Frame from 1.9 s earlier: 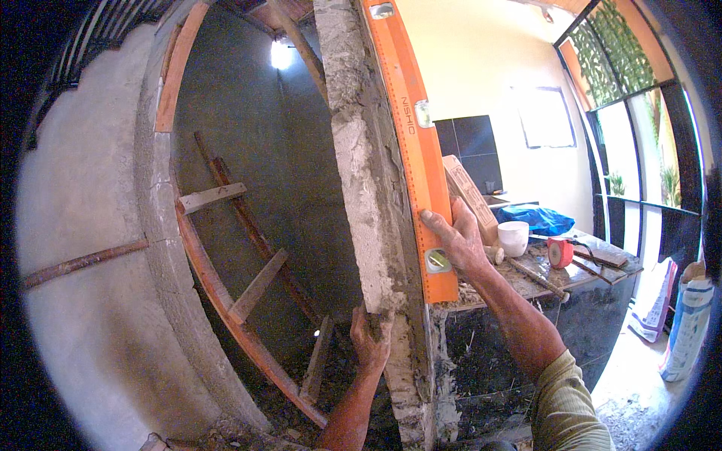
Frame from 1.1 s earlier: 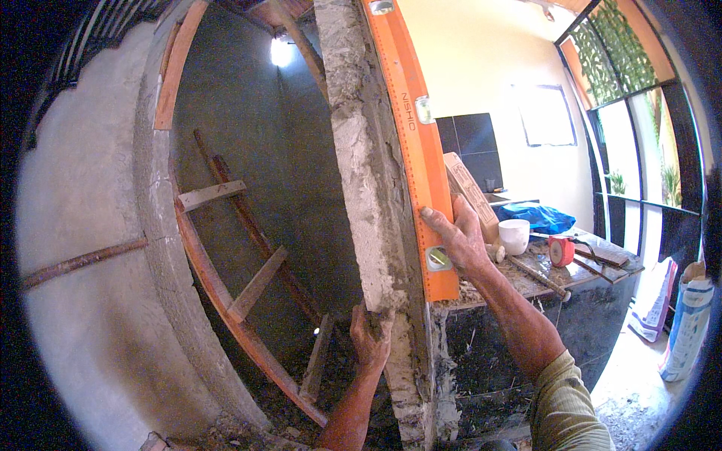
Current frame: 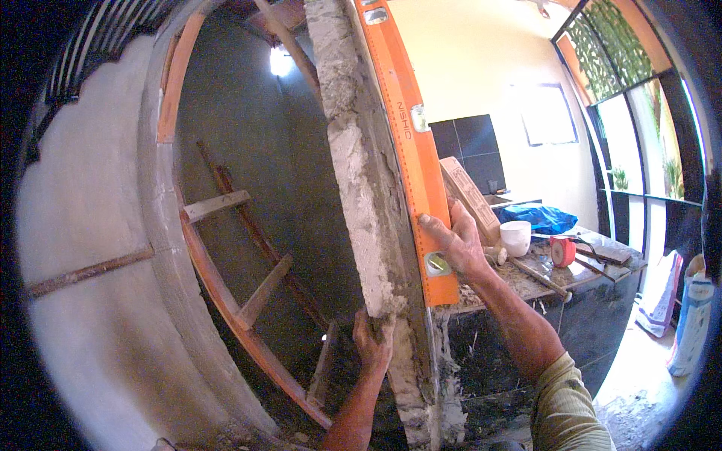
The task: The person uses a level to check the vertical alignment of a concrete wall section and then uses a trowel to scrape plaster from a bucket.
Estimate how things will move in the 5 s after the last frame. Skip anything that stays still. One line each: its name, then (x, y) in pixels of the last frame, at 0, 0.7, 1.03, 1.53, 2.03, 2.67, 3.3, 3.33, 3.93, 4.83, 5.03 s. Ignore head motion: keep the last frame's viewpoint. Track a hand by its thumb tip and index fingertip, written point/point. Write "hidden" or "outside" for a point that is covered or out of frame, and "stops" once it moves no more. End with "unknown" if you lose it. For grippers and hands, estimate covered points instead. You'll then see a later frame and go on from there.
orange spirit level: (412, 123) (469, 171) (431, 135) (416, 114) (403, 110) (405, 109) (435, 107) (436, 109) (428, 149) (431, 156) (444, 173)
right hand: (427, 216)/(431, 209) (474, 272)/(481, 268) (438, 232)/(445, 231) (424, 204)/(435, 204) (418, 202)/(428, 200) (418, 202)/(426, 197) (445, 194)/(448, 185) (445, 197)/(449, 188) (436, 232)/(439, 229) (441, 241)/(445, 234) (449, 257)/(452, 251)

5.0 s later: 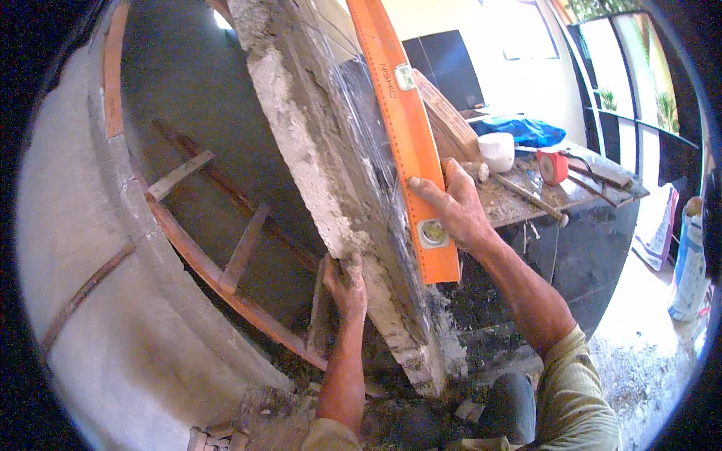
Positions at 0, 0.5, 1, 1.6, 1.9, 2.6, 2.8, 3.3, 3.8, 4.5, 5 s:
orange spirit level: (396, 82) (391, 112) (410, 159) (419, 175) (408, 179) (404, 186) (407, 190) (405, 190) (408, 171) (399, 134) (395, 136)
left hand: (355, 250)/(346, 241) (353, 249)/(344, 237) (357, 248)/(348, 245) (356, 246)/(348, 241) (355, 246)/(349, 243) (358, 250)/(347, 243) (358, 251)/(348, 245) (358, 249)/(348, 243) (370, 249)/(355, 245) stops
right hand: (415, 180)/(420, 172) (413, 216)/(420, 205) (422, 261)/(431, 245) (425, 270)/(434, 255) (422, 273)/(431, 258) (421, 275)/(431, 261) (420, 277)/(430, 261) (418, 278)/(430, 260) (421, 263)/(429, 247) (413, 237)/(423, 220) (412, 238)/(421, 218)

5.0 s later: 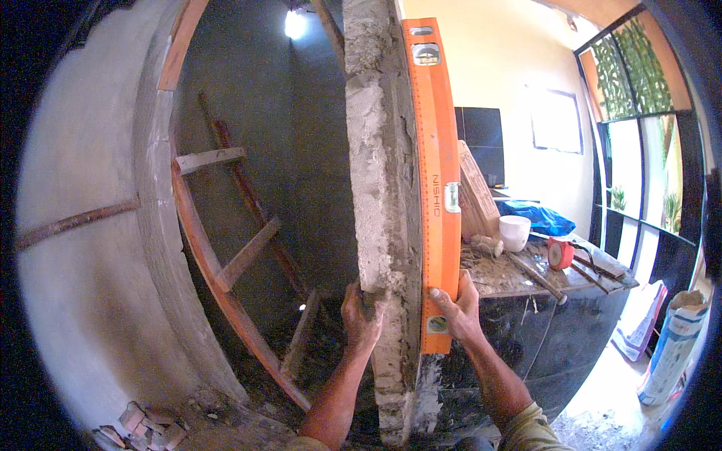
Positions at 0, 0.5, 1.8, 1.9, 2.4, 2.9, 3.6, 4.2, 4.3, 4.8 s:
orange spirit level: (442, 197) (478, 224) (533, 211) (531, 212) (546, 185) (532, 194) (523, 205) (522, 175) (527, 172) (531, 179)
left hand: (386, 291)/(374, 281) (377, 288)/(368, 280) (317, 195)/(291, 175) (324, 135)/(291, 120) (376, 78)/(337, 78) (369, 71)/(348, 71) (364, 76)/(332, 69) (376, 69)/(330, 57) (367, 69)/(329, 49) (383, 44)/(329, 31)
right hand: (434, 289)/(442, 274) (467, 315)/(475, 303) (553, 264)/(554, 258) (559, 261)/(559, 255) (582, 221)/(582, 225) (568, 227)/(567, 234) (556, 240)/(557, 244) (555, 212)/(556, 220) (558, 212)/(558, 221) (559, 220)/(564, 232)

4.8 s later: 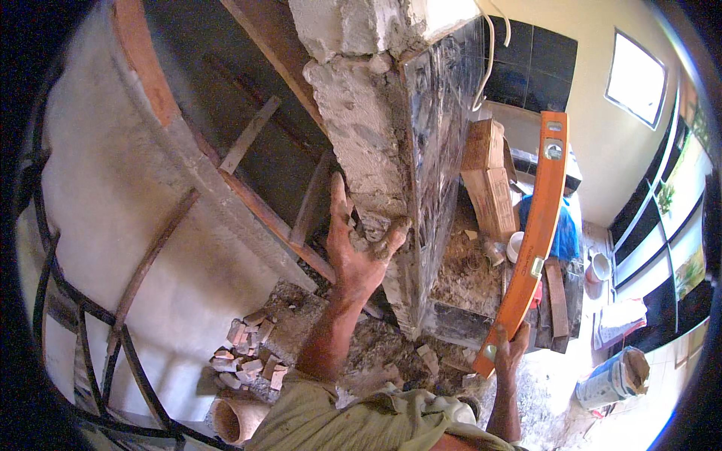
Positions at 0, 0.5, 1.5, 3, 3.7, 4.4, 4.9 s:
orange spirit level: (528, 264) (523, 247) (536, 160) (519, 158) (514, 151) (506, 151) (510, 155)
left hand: (402, 227)/(340, 178) (395, 221)/(341, 169) (394, 207)/(333, 149) (396, 159)/(312, 97) (382, 127)/(320, 83) (379, 113)/(305, 64) (380, 106)/(308, 61)
right hand: (502, 326)/(512, 322) (494, 317)/(505, 309) (460, 256)/(470, 224) (445, 247)/(461, 218) stops

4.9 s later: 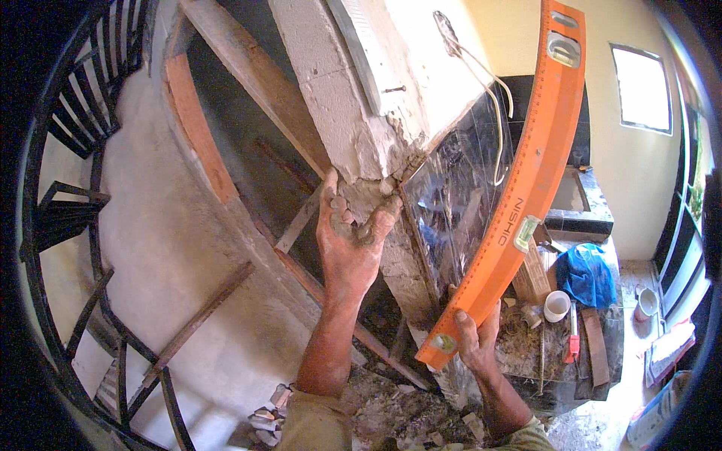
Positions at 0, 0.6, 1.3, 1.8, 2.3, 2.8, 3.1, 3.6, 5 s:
orange spirit level: (516, 227) (502, 221) (504, 229) (504, 223) (516, 217) (525, 222) (524, 216) (530, 222) (524, 220)
left hand: (395, 211)/(342, 175) (382, 199)/(335, 167) (391, 197)/(332, 168) (396, 214)/(330, 172) (401, 218)/(339, 175) (415, 233)/(340, 188) (409, 230)/(346, 184) (414, 230)/(338, 188) (419, 256)/(353, 213)

